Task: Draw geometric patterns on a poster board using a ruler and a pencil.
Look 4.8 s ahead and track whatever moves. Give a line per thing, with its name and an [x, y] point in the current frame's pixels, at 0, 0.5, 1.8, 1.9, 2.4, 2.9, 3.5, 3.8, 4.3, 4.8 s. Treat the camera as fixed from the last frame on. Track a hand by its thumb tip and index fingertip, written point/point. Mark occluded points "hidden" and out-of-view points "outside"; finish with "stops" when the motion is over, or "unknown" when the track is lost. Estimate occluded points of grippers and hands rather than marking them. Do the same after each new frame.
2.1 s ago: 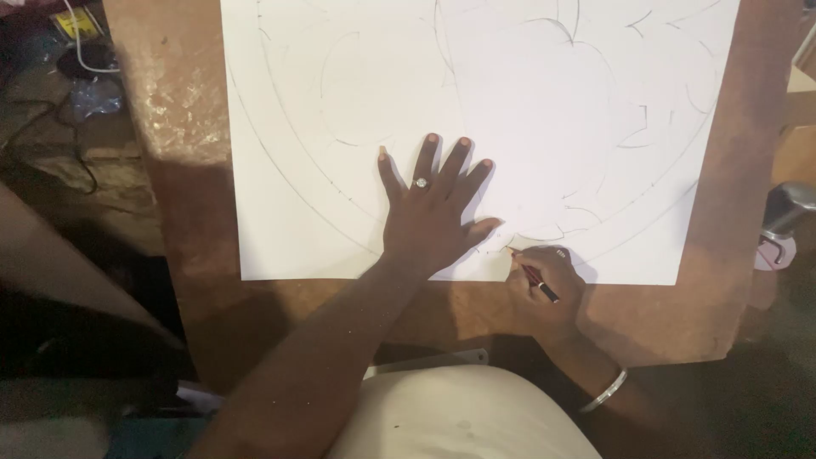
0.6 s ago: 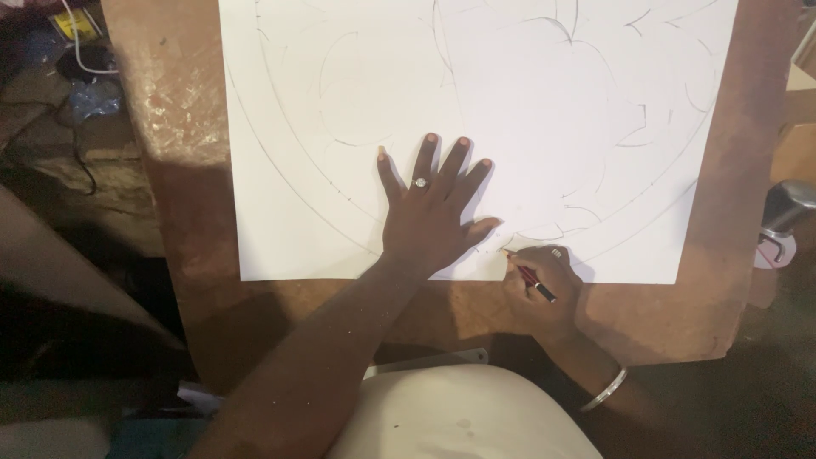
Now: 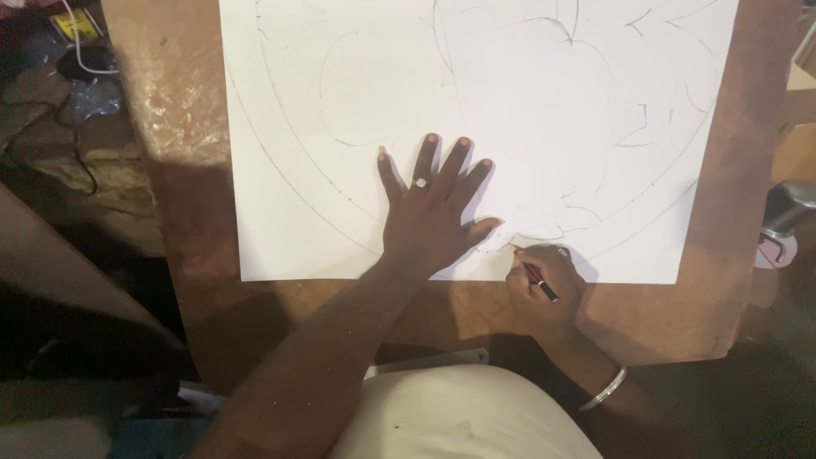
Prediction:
white curved paper template: [523, 134] [523, 134] [369, 281] [368, 281] [352, 278] [227, 287] [31, 100] [31, 9] outside outside
left hand: [494, 224]/[485, 161] [494, 223]/[485, 161] [332, 355]/[283, 306] [357, 353]/[291, 299] [334, 352]/[281, 325] [235, 358]/[207, 365] [66, 222]/[46, 207] [55, 124]/[27, 88] [66, 91]/[50, 74] [286, 293]/[295, 287]
right hand: [517, 263]/[521, 254] [514, 266]/[514, 258] [528, 265]/[521, 250] [526, 264]/[520, 249] [526, 264]/[525, 249] [521, 263]/[521, 248] [522, 266]/[522, 250] [525, 267]/[525, 252] [530, 265]/[529, 250] [532, 258]/[532, 240]

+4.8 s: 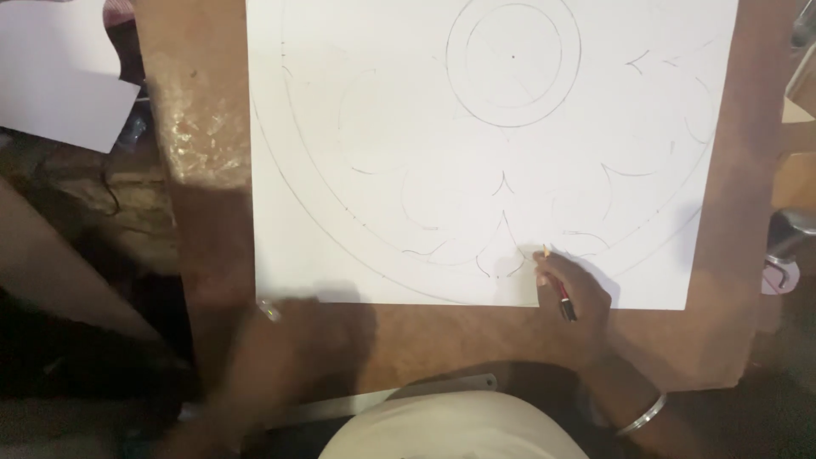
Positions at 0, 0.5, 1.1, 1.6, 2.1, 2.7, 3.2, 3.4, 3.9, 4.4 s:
red and black pencil: [561, 289] [554, 273] [558, 278] [533, 304] [534, 306] [521, 302] stops
steel ruler: [380, 398] [378, 398] [376, 310] [375, 213] [454, 214] [459, 205] [462, 204] [469, 203] stops
left hand: [300, 307]/[308, 301] [345, 410]/[347, 386] [316, 407]/[322, 384] [376, 292]/[362, 246] [454, 277]/[447, 218] [461, 290]/[462, 200] [469, 269]/[452, 159] [471, 270]/[461, 157] stops
right hand: [543, 278]/[544, 260] [538, 276]/[542, 247] [543, 277]/[545, 251] [521, 305]/[520, 278] [521, 305]/[520, 280] [489, 322]/[521, 279] stops

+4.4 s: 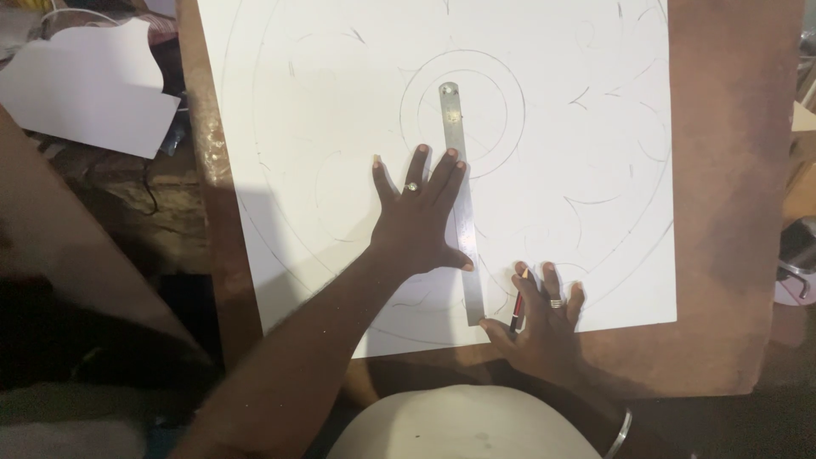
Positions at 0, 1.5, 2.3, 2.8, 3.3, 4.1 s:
red and black pencil: [518, 303] [519, 295] [498, 147] [482, 141] [483, 156] [619, 263]
right hand: [489, 328]/[521, 280] [492, 317]/[521, 264] [485, 145]/[488, 134] [476, 149]/[475, 125] [477, 164]/[471, 138] [579, 282]/[593, 242]

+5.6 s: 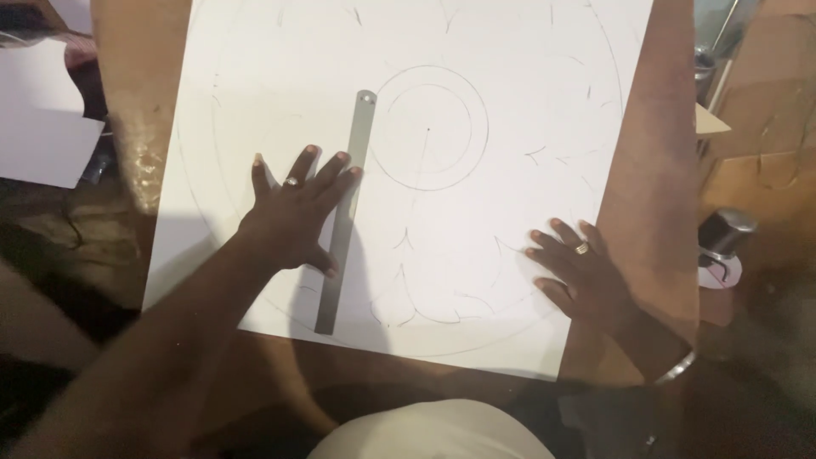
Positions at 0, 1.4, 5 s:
white poster board with pencil patterns: [402, 150] [419, 143] [419, 143]
steel ruler: [345, 210] [397, 253] [395, 247]
left hand: [333, 280]/[353, 171] [409, 315]/[388, 215] unknown
right hand: [539, 280]/[529, 249] [429, 375]/[415, 315] [428, 360]/[419, 311]

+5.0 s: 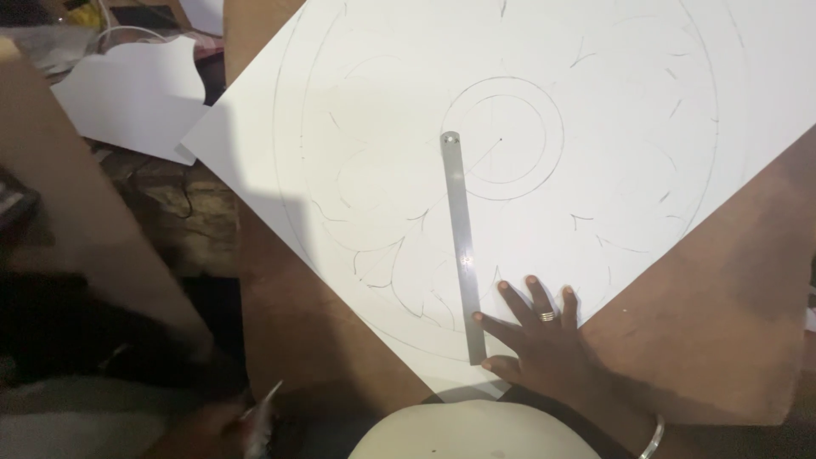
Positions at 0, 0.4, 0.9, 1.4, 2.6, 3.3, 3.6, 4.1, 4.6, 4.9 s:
red and black pencil: hidden [455, 296] [493, 293] [532, 286] [531, 335] [524, 387] [591, 350] [588, 353] [596, 329] [589, 339]
steel ruler: [464, 249] [453, 254] [442, 262] [431, 283] [474, 298] stops
small thin blade: hidden hidden hidden hidden [487, 348] [498, 381] [439, 359] hidden hidden hidden
right hand: [487, 367]/[482, 316] [482, 356]/[474, 320] [495, 316]/[489, 303] [528, 298]/[518, 293] [545, 344]/[534, 340] [533, 395]/[529, 384] [608, 368]/[600, 345] [598, 364]/[600, 358] [613, 352]/[605, 336] [601, 356]/[586, 331]

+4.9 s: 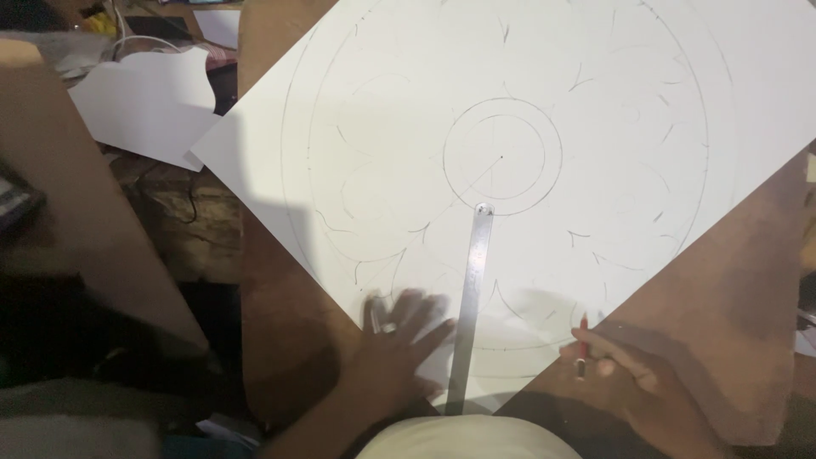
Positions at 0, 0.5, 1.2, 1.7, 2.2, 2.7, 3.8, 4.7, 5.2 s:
red and black pencil: [583, 344] [561, 314] [542, 320] [543, 321] [543, 318] [544, 319] [524, 186] [517, 314] [586, 295]
steel ruler: [469, 309] [487, 257] [489, 246] [492, 246] [491, 243] [492, 243] [490, 241] [488, 242] [467, 238]
left hand: [436, 398]/[450, 316] [479, 330]/[486, 241] [483, 308]/[483, 208] [484, 307]/[487, 206] [484, 307]/[487, 205] [482, 309]/[487, 205] [481, 307]/[487, 203] [481, 308]/[486, 203] [464, 304]/[458, 199]
right hand: [595, 361]/[580, 336] [517, 350]/[538, 301] [491, 361]/[526, 302] [493, 359]/[525, 301] [492, 358]/[527, 304] [496, 357]/[527, 305] [518, 194]/[516, 165] [516, 326]/[501, 290] [572, 317]/[565, 281]

